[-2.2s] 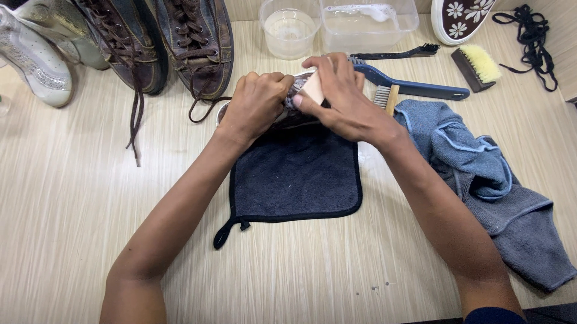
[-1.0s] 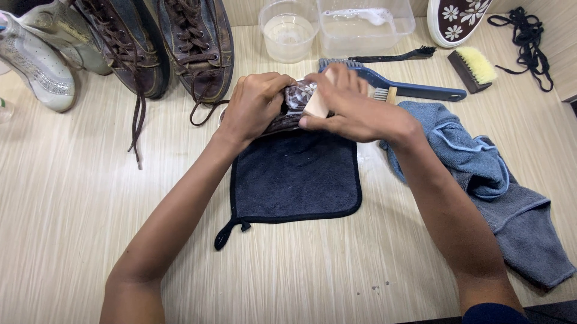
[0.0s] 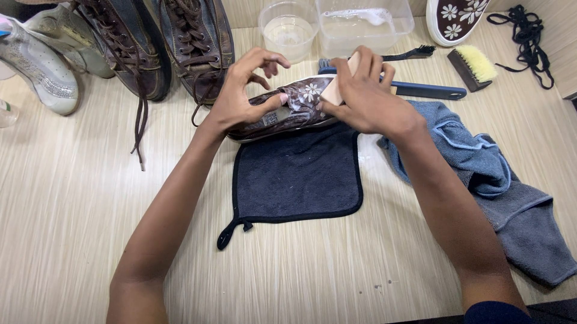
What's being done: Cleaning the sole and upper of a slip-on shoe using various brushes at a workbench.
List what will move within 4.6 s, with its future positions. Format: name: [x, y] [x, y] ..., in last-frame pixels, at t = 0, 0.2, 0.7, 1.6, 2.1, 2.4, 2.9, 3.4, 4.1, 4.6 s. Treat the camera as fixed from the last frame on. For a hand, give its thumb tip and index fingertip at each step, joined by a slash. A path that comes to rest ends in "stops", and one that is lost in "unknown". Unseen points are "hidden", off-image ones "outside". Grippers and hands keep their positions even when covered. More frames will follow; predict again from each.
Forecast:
wooden brush with dark bristles: [338, 83] [330, 95] [340, 76] [339, 64] [326, 78] [332, 80] [339, 76] [357, 70] [345, 67] [331, 74]
left hand: [287, 92]/[285, 70] [300, 93]/[280, 101] [299, 91]/[292, 96] [298, 102]/[292, 106] [297, 99]/[290, 101] stops
right hand: [321, 101]/[335, 68] [310, 111]/[323, 76] [320, 106]/[329, 72] [309, 77]/[330, 49] [307, 91]/[320, 66] [314, 96]/[326, 68] [316, 98]/[333, 77] [332, 92]/[347, 71] [315, 84]/[339, 52] [311, 91]/[324, 59]

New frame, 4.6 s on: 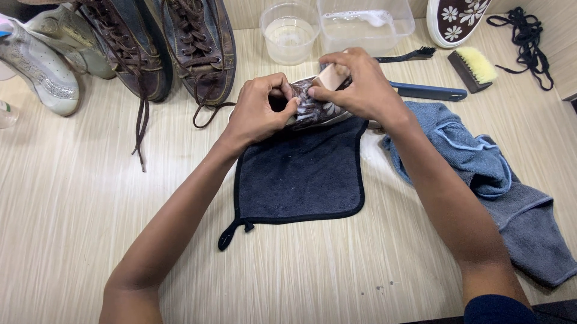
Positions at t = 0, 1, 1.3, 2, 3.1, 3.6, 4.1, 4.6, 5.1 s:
wooden brush with dark bristles: [332, 76] [331, 70] [344, 66] [321, 83] [361, 76] [352, 73] [336, 95] [329, 111] [341, 91]
right hand: [312, 94]/[325, 62] [307, 89]/[317, 59] [317, 87]/[329, 55] [307, 87]/[305, 67] [340, 100]/[340, 67] [328, 102]/[340, 60] [326, 128]/[329, 66] [325, 140]/[321, 78] [335, 121]/[330, 68]

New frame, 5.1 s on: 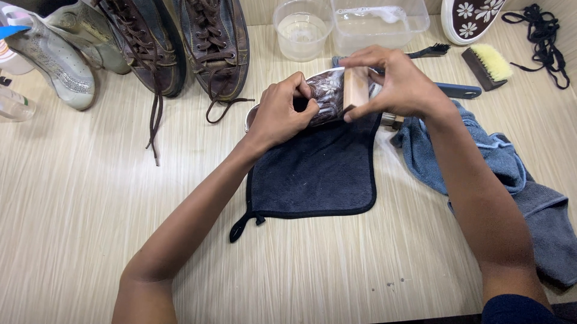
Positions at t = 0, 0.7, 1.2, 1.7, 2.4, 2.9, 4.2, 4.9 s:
brown floral slip-on shoe: [317, 100] [318, 109] [295, 138] [303, 134] [300, 139] [294, 144] [280, 144] [286, 142]
wooden brush with dark bristles: [355, 89] [356, 79] [359, 84] [336, 115] [335, 117] [367, 67] [332, 123] [346, 96]
left hand: [314, 103]/[308, 100] [310, 111]/[297, 112] [287, 107]/[276, 95] [299, 113]/[285, 102] [305, 114]/[290, 108] [295, 135]/[282, 127] [298, 127]/[328, 84] [300, 128]/[330, 85]
right hand: [348, 119]/[344, 65] [347, 105]/[351, 57] [361, 119]/[350, 55] [336, 149]/[335, 89] [331, 150]/[357, 111] [350, 87]/[388, 69] [318, 155]/[344, 128] [320, 123]/[357, 105]

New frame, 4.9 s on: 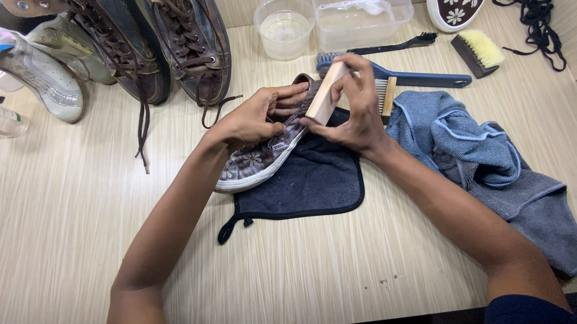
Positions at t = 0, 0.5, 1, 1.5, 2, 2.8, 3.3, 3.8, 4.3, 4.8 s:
brown floral slip-on shoe: [270, 144] [269, 144] [267, 144] [256, 147] [257, 145] [312, 145] [308, 137] [310, 116] [315, 117] [316, 115]
wooden brush with dark bristles: [325, 94] [326, 91] [339, 88] [338, 103] [333, 94] [359, 89] [372, 84] [348, 108] [347, 96] [333, 136]
left hand: [284, 129]/[311, 84] [284, 130]/[310, 85] [266, 134]/[308, 94] [306, 147]/[318, 110] [299, 149]/[310, 133] [284, 170]/[302, 178] [249, 166]/[270, 164] [261, 149]/[271, 144] [274, 154]/[279, 150] [271, 156]/[291, 147]
right hand: [301, 123]/[336, 103] [300, 118]/[335, 98] [331, 106]/[353, 91] [337, 129]/[353, 104] [328, 109]/[343, 95] [375, 106]/[369, 86] [383, 111]/[381, 85] [329, 131]/[365, 116] [324, 121]/[361, 111] [316, 164]/[353, 141]

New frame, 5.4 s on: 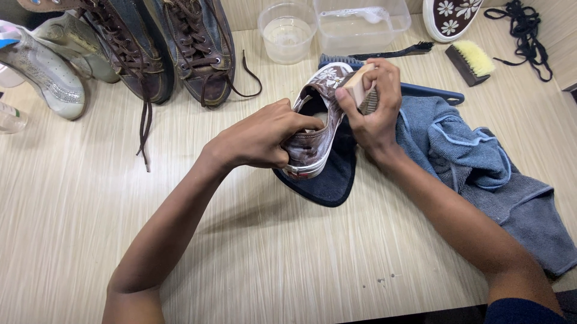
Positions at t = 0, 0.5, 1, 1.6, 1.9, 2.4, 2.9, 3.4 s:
brown floral slip-on shoe: [319, 119] [322, 110] [314, 117] [293, 100] [314, 115] [317, 130] [308, 138] [307, 135]
wooden brush with dark bristles: [357, 86] [322, 159] [351, 111] [388, 94] [395, 87] [382, 96] [348, 111] [351, 107]
dark square cloth with loop: [328, 176] [328, 176] [328, 176] [328, 176] [328, 176] [329, 170] [268, 151] [259, 158]
left hand: [274, 154]/[303, 143] [278, 154]/[294, 148] [264, 147]/[288, 144] [251, 122]/[220, 117] [272, 141]/[259, 144] [288, 125]/[303, 102] [238, 134]/[241, 127] [283, 109]/[284, 101]
right hand: [340, 96]/[368, 97] [299, 201]/[338, 173] [347, 132]/[372, 117] [417, 93]/[398, 83] [415, 87]/[412, 79] [388, 105]/[398, 84] [350, 116]/[333, 90] [354, 111]/[340, 94]

